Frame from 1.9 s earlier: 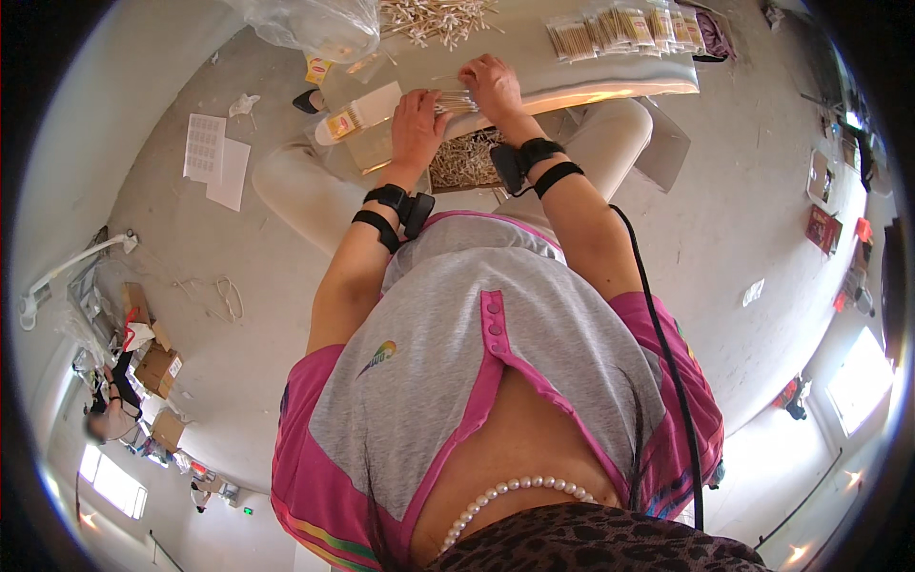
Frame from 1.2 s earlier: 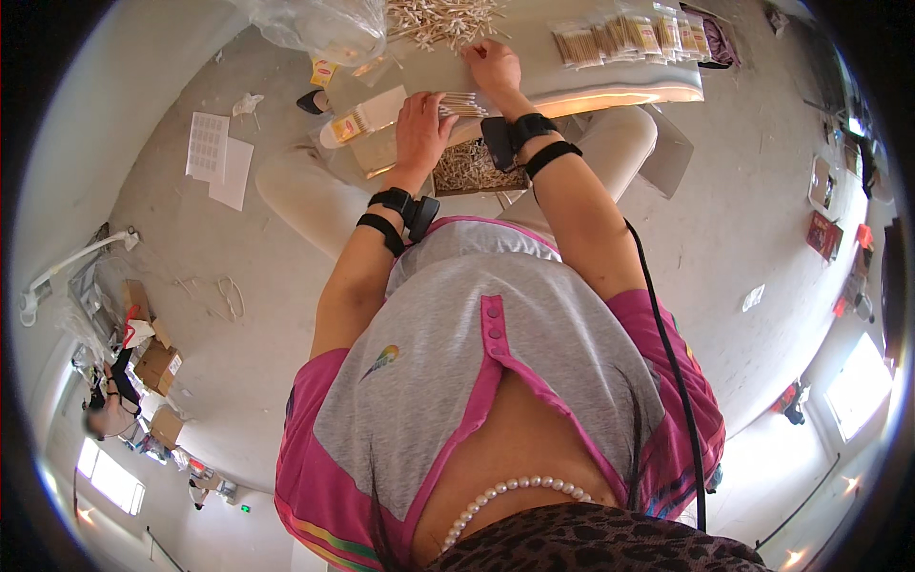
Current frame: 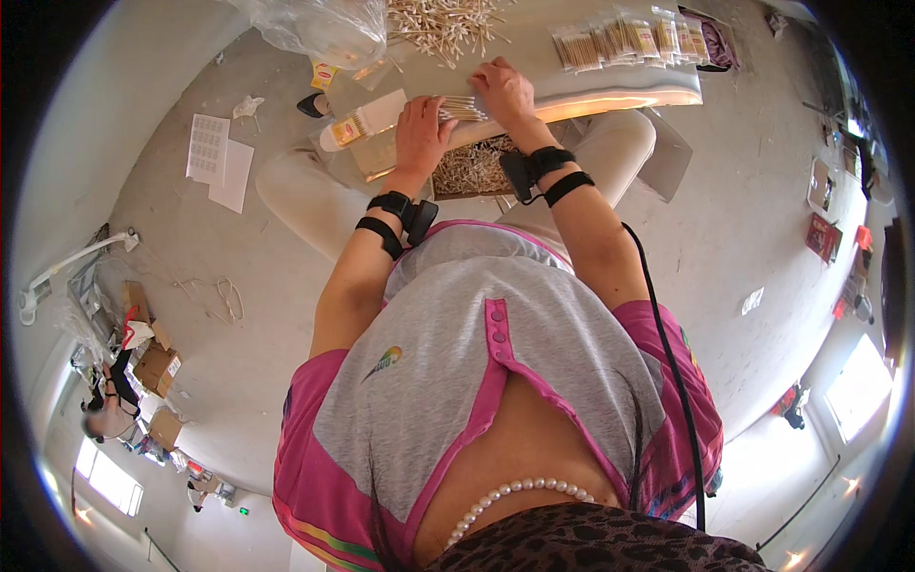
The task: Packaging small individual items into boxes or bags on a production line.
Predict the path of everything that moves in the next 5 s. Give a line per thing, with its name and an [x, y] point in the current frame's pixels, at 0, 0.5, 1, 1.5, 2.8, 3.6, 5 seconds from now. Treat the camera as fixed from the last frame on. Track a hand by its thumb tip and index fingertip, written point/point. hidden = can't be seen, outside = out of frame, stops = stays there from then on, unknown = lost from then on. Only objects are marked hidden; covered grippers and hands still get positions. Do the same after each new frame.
left hand: [455, 121]/[444, 97] [455, 122]/[444, 98] [454, 122]/[443, 98] [456, 122]/[443, 99] [453, 121]/[437, 96] [455, 116]/[426, 82] [451, 116]/[415, 82]
right hand: [472, 79]/[474, 75] [450, 69]/[453, 67] [463, 84]/[466, 82] [454, 62]/[461, 60] [452, 84]/[449, 81] [487, 111]/[496, 79] [452, 112]/[470, 73]

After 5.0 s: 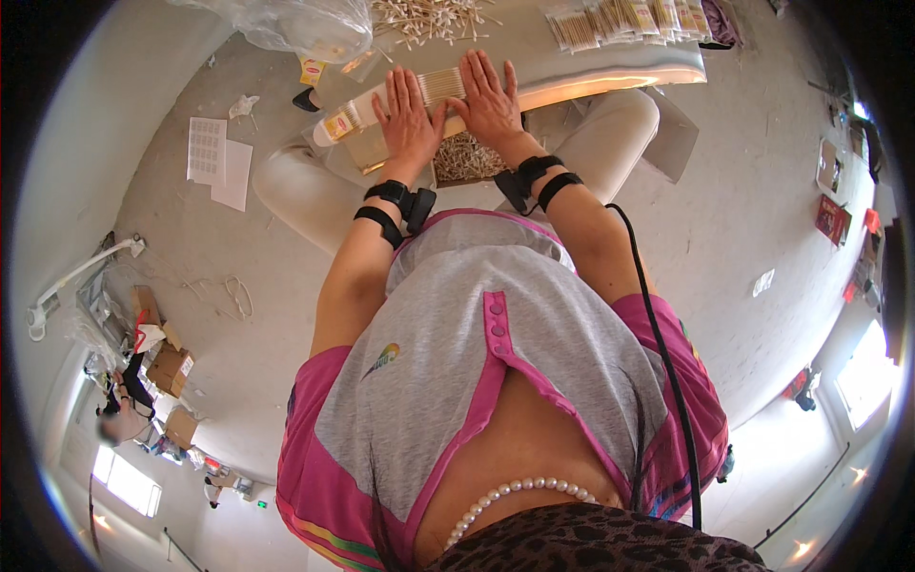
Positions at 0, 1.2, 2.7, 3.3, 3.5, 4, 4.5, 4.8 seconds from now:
left hand: [446, 102]/[407, 69] [455, 103]/[435, 65] stops
right hand: [447, 98]/[462, 57] [464, 123]/[464, 90] [462, 119]/[460, 88] [457, 115]/[458, 84] [455, 113]/[457, 83] [453, 107]/[455, 78] [448, 100]/[452, 64] [464, 93]/[475, 57]

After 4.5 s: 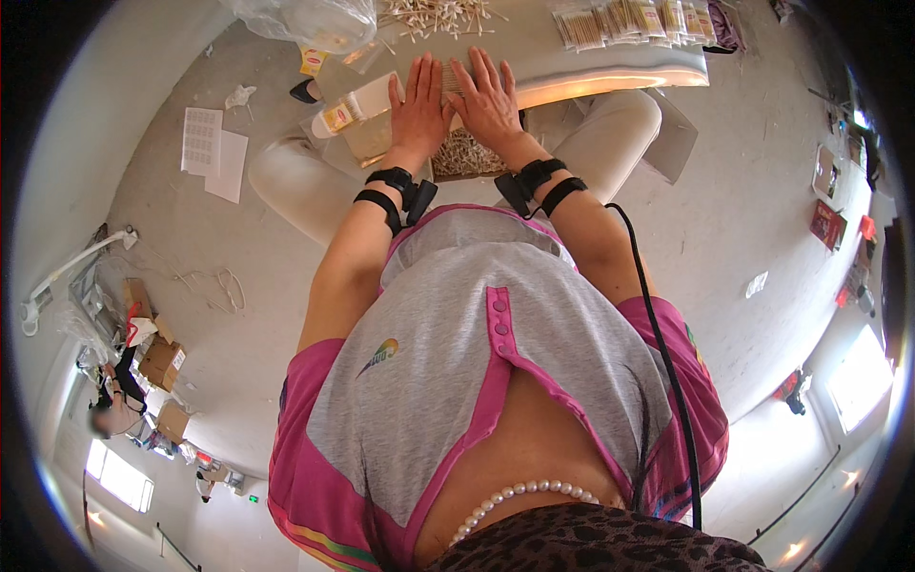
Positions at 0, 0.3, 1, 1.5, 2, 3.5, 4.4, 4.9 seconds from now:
bunch of wooden cotton swabs: [449, 80] [450, 79] [438, 77] [436, 77] [432, 77] [422, 80] [426, 80] [417, 85]
white card: [373, 97] [373, 97] [373, 97] [373, 97] [373, 97] [394, 88] [364, 100] [364, 100]
left hand: [451, 101]/[437, 62] [456, 99]/[434, 61] [445, 98]/[397, 66] [441, 95]/[403, 64] [439, 96]/[412, 62] [412, 100]/[385, 70] [452, 100]/[403, 66] [420, 102]/[401, 68]
right hand: [449, 94]/[454, 58] [466, 88]/[478, 52] [457, 91]/[467, 52] [441, 92]/[454, 49] [427, 100]/[432, 55] [419, 108]/[432, 62] [426, 101]/[436, 61] [423, 102]/[434, 61]

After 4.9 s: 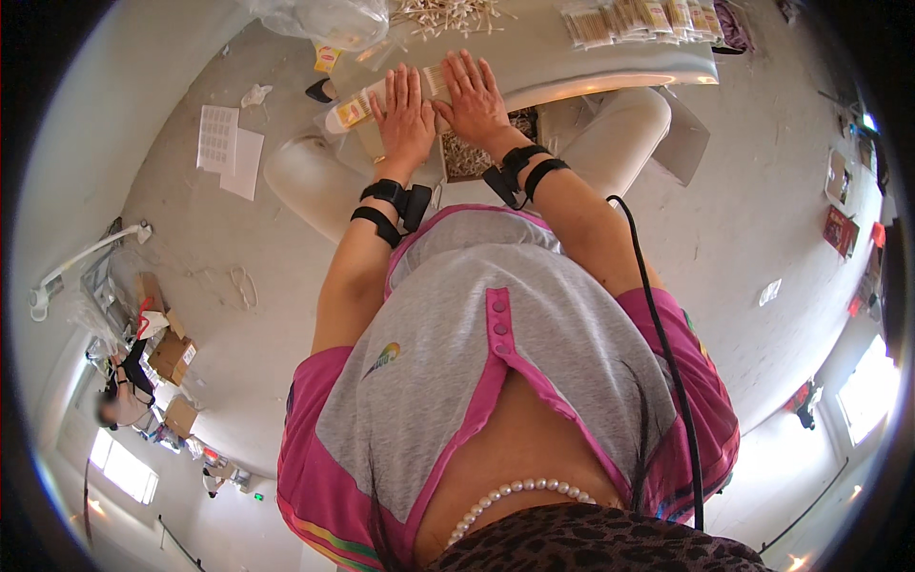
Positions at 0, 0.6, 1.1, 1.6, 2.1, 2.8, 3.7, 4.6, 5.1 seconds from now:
bunch of wooden cotton swabs: [430, 83] [432, 82] [437, 78] [393, 90] [384, 93] stops
small clear bag with yellow label: [349, 113] [349, 113] [349, 113] [353, 107] [351, 107] [356, 108] [366, 105] stops
white card: [375, 97] [375, 97] [405, 84] [386, 92] [383, 93] [385, 95] [414, 78] stops
left hand: [433, 100]/[414, 67] [429, 94]/[421, 62] [416, 108]/[397, 76] [381, 135]/[349, 112] [384, 115]/[350, 93] [387, 119]/[352, 95] [391, 118]/[356, 95] [344, 102]/[360, 100] [348, 103]/[360, 103]
right hand: [436, 100]/[446, 60] [437, 100]/[446, 61] [436, 100]/[446, 59] [398, 112]/[405, 69] [389, 114]/[397, 71] [388, 118]/[399, 74] [386, 120]/[386, 81] [387, 122]/[393, 74] [381, 130]/[385, 80]

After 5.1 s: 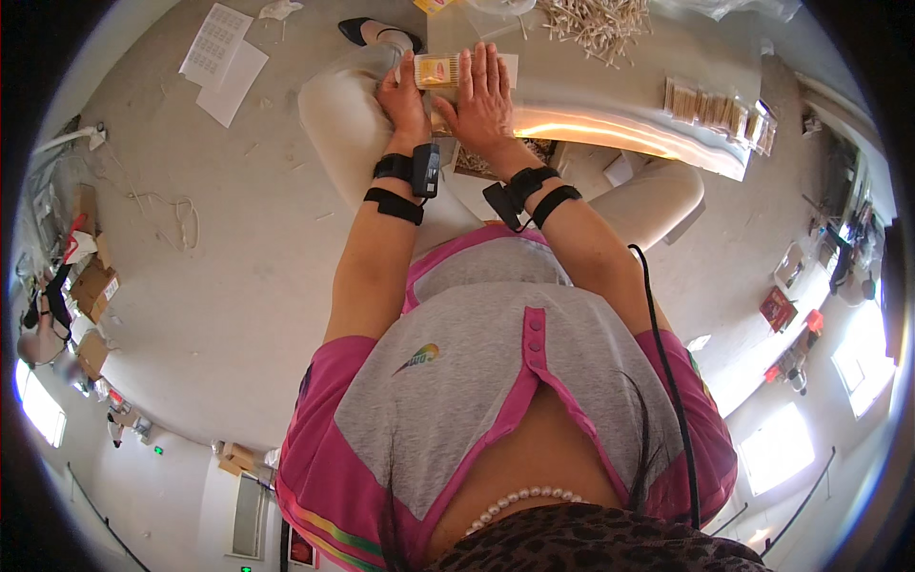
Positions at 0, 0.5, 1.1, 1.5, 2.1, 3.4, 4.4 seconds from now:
small clear bag with yellow label: [433, 70] [428, 74] [418, 78] [413, 76] [413, 75] [419, 72] [415, 66]
white card: [510, 70] [506, 71] [494, 72] [483, 68] [489, 67] hidden hidden
left hand: [405, 56]/[415, 61] [397, 56]/[410, 65] [390, 60]/[402, 66] [386, 56]/[398, 61] [385, 56]/[401, 58] [376, 57]/[399, 59] [410, 48]/[396, 58]

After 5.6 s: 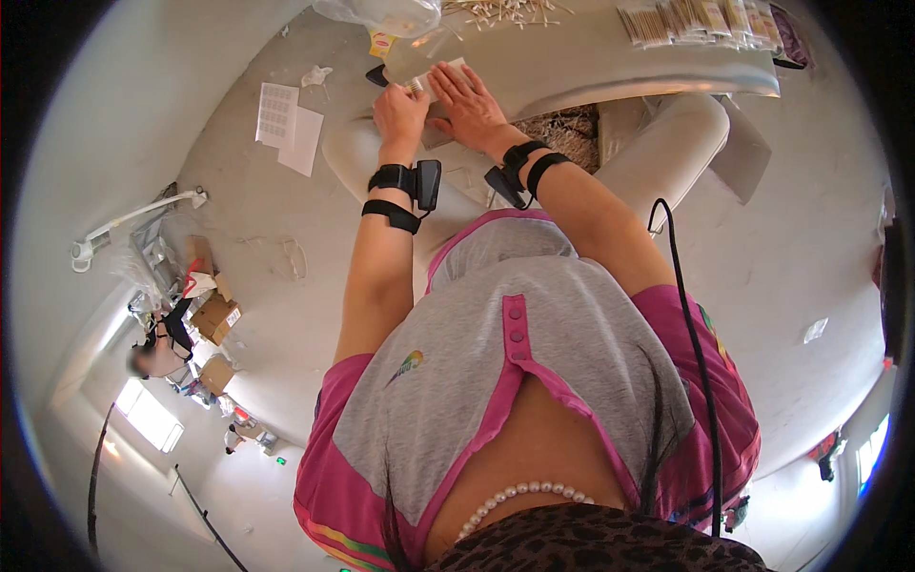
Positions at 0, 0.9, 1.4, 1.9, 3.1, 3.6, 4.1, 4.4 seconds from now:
bunch of wooden cotton swabs: hidden [420, 87] [419, 90] [419, 93] hidden hidden [406, 103] [412, 98]
small clear bag with yellow label: [416, 87] [410, 90] [407, 95] [407, 97] [376, 110] [380, 109] [402, 105] [408, 100]
white card: hidden [450, 69] [451, 70] [451, 70] [455, 81] [465, 71] [477, 85] hidden
left hand: [422, 93]/[409, 96] [414, 96]/[401, 98] [406, 96]/[399, 98] [406, 97]/[399, 99] [418, 93]/[405, 94] [422, 94]/[412, 95] [441, 91]/[429, 83] [447, 91]/[424, 79]

